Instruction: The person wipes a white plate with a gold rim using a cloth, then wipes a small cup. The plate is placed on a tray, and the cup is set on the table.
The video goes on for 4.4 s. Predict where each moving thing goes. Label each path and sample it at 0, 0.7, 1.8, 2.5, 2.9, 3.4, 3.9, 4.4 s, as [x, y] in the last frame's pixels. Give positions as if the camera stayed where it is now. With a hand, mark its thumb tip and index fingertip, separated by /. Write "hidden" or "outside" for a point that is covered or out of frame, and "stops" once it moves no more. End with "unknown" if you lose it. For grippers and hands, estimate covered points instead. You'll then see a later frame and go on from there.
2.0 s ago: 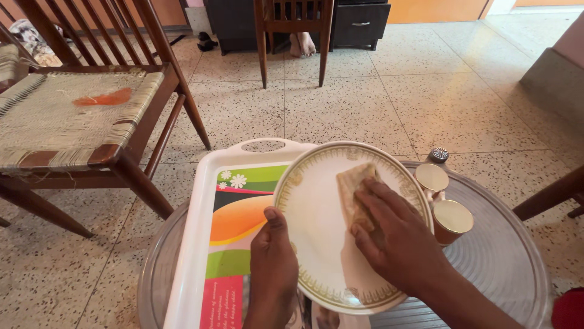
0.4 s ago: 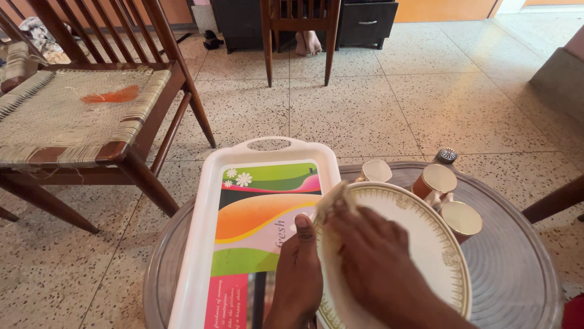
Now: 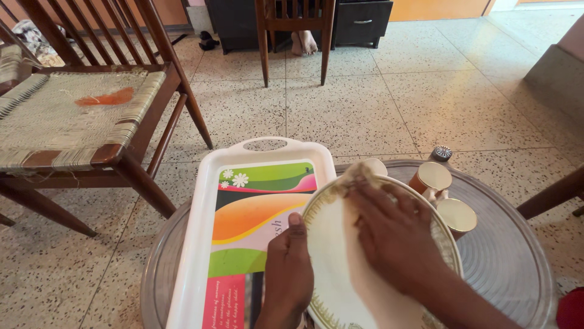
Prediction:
white plate with gold rim: [381, 260] [295, 211] [315, 217] [346, 224] [322, 219] [290, 204] [274, 201] [278, 200]
beige cloth: [358, 181] [305, 262] [316, 248] [306, 214] [358, 192] [323, 233] [298, 250] [305, 247]
left hand: [291, 217]/[320, 243] [214, 220]/[248, 211] [239, 222]/[275, 218] [274, 215]/[306, 223] [251, 213]/[284, 222] [212, 216]/[252, 220] [200, 224]/[234, 213] [205, 223]/[236, 211]
right hand: [363, 229]/[356, 193] [317, 293]/[314, 284] [322, 273]/[312, 250] [314, 262]/[302, 233] [363, 221]/[356, 195] [335, 247]/[331, 244] [312, 285]/[296, 266] [312, 271]/[310, 255]

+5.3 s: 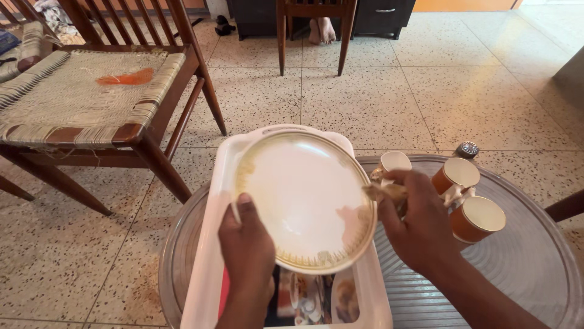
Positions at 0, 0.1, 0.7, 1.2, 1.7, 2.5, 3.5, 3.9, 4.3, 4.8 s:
white plate with gold rim: [304, 201] [316, 208] [382, 243] [397, 244] [333, 205] [320, 196] [348, 207] [266, 184] [280, 184] [282, 186]
beige cloth: [385, 194] [365, 216] [339, 187] [328, 188] [383, 203] [349, 235] [384, 178] [308, 238] [339, 212] [325, 231]
left hand: [243, 197]/[261, 199] [256, 192]/[276, 204] [306, 198]/[329, 219] [314, 200]/[337, 220] [265, 192]/[290, 205] [250, 193]/[279, 208] [278, 191]/[301, 215] [208, 206]/[233, 198] [211, 204]/[238, 192] [214, 201]/[241, 190]
right hand: [382, 196]/[390, 179] [371, 222]/[370, 208] [362, 235]/[335, 189] [345, 247]/[327, 205] [410, 238]/[386, 195] [391, 262]/[350, 230] [389, 210]/[387, 165] [323, 261]/[307, 237] [352, 232]/[341, 206] [331, 246]/[323, 228]

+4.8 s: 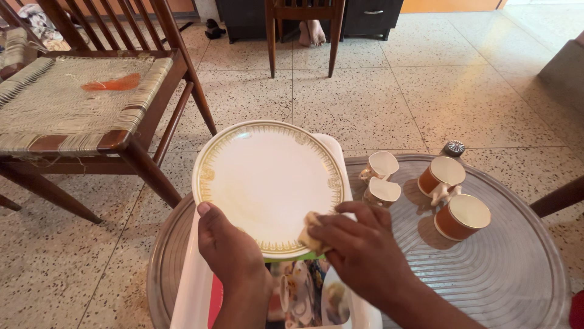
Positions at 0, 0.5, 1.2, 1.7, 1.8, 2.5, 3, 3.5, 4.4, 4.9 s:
white plate with gold rim: [269, 189] [259, 190] [290, 214] [269, 235] stops
beige cloth: [313, 233] [316, 236] [365, 227] [333, 239] [332, 238] [331, 239] [346, 227] [391, 206] [394, 211] [393, 201]
small patterned white cup: [381, 195] [381, 195] [381, 195] [381, 195] [381, 195] [381, 195] [381, 195] [381, 195] [376, 200] [375, 178]
left hand: [200, 207]/[229, 195] [190, 210]/[218, 197] [235, 213]/[232, 213] [236, 232]/[202, 238] [234, 237]/[205, 241] [234, 240]/[221, 253] [242, 238]/[220, 243] [310, 217]/[287, 200] [333, 240]/[322, 222] [342, 242]/[322, 213]
right hand: [320, 248]/[311, 230] [328, 247]/[318, 234] [348, 215]/[346, 228] [324, 242]/[337, 249] [324, 241]/[340, 245] [327, 242]/[344, 242] [339, 226]/[345, 232] [382, 212]/[384, 205] [385, 215]/[389, 207] [378, 200]/[385, 192]

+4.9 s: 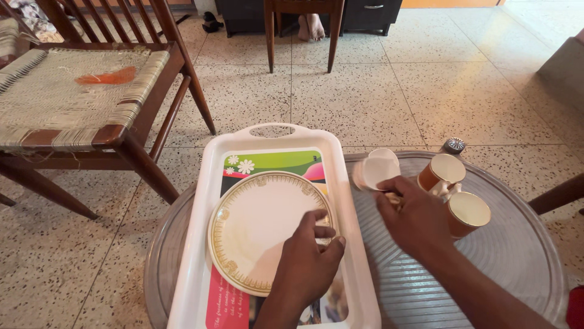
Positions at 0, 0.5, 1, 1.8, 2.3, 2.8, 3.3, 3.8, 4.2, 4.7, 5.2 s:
beige cloth: [393, 198] [358, 240] [351, 217] [336, 228] [336, 242] [329, 232] [348, 225] [352, 221] [345, 234] [347, 230] [349, 227]
small patterned white cup: [376, 175] [323, 214] [329, 224] [326, 230] [326, 229] [320, 223] [339, 227] [339, 223] [339, 232] [340, 238] [349, 237]
left hand: [342, 240]/[322, 210] [329, 241]/[308, 185] [322, 249]/[320, 193] [322, 243]/[327, 205] [320, 233]/[325, 200] [316, 230]/[321, 196] [324, 234]/[341, 199] [333, 236]/[340, 196] [335, 256]/[345, 203] [335, 261]/[347, 210] [345, 257]/[353, 209]
right hand: [378, 198]/[385, 190] [330, 246]/[327, 236] [355, 233]/[361, 206] [342, 255]/[337, 245] [331, 245]/[327, 250] [340, 237]/[327, 206] [348, 229]/[356, 252] [352, 224]/[352, 241] [351, 236]/[358, 239] [344, 231]/[350, 232] [357, 227]/[361, 231]

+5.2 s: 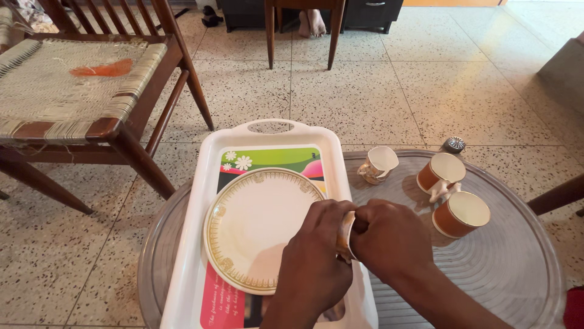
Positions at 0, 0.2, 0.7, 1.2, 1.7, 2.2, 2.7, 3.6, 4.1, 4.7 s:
beige cloth: [347, 225] [347, 223] [347, 222] [339, 215] [358, 214] [378, 213] [353, 210] [332, 214] [326, 212] [326, 241]
small patterned white cup: [346, 235] [338, 230] [345, 234] [323, 220] [332, 228] [331, 220] [325, 214] [318, 212] [323, 223] [321, 218]
left hand: [342, 256]/[350, 207] [334, 252]/[340, 205] [342, 259]/[347, 208] [320, 241]/[319, 191] [327, 249]/[337, 199] [337, 246]/[330, 194] [328, 212]/[334, 197] [311, 205]/[317, 198] [301, 198]/[323, 212] [295, 199]/[318, 202]
right hand: [355, 225]/[358, 229] [342, 230]/[358, 233] [343, 226]/[351, 220] [340, 220]/[359, 225] [339, 238]/[341, 238] [393, 195]/[376, 194] [361, 195]/[338, 192] [348, 222]/[335, 204] [337, 228]/[329, 207] [328, 248]/[324, 228]

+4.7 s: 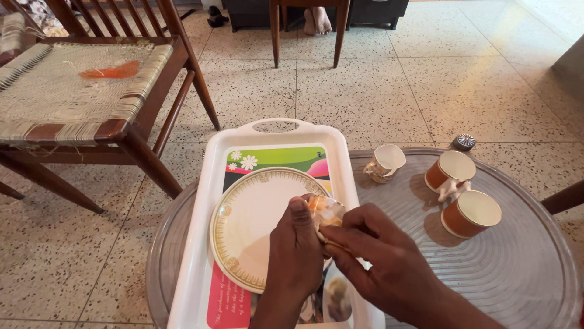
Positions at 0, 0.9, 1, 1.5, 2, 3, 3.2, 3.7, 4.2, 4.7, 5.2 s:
beige cloth: [330, 241] [328, 231] [340, 215] [349, 207] [346, 216] [325, 231] [349, 204] [345, 211] [335, 216] [328, 235] [336, 232]
left hand: [299, 198]/[323, 201] [296, 195]/[324, 200] [302, 195]/[324, 198] [316, 193]/[340, 206] [307, 195]/[320, 189] [298, 200]/[314, 187] [306, 197]/[324, 185] [307, 201]/[320, 184] [305, 201]/[329, 206] [302, 195]/[326, 202] [309, 200]/[325, 198]
right hand: [332, 248]/[328, 228] [332, 246]/[328, 225] [346, 226]/[341, 203] [351, 218]/[352, 194] [345, 224]/[345, 203] [333, 247]/[327, 224] [351, 216]/[349, 193] [349, 224]/[345, 200] [344, 236]/[333, 213] [335, 252]/[328, 225] [340, 243]/[332, 219]

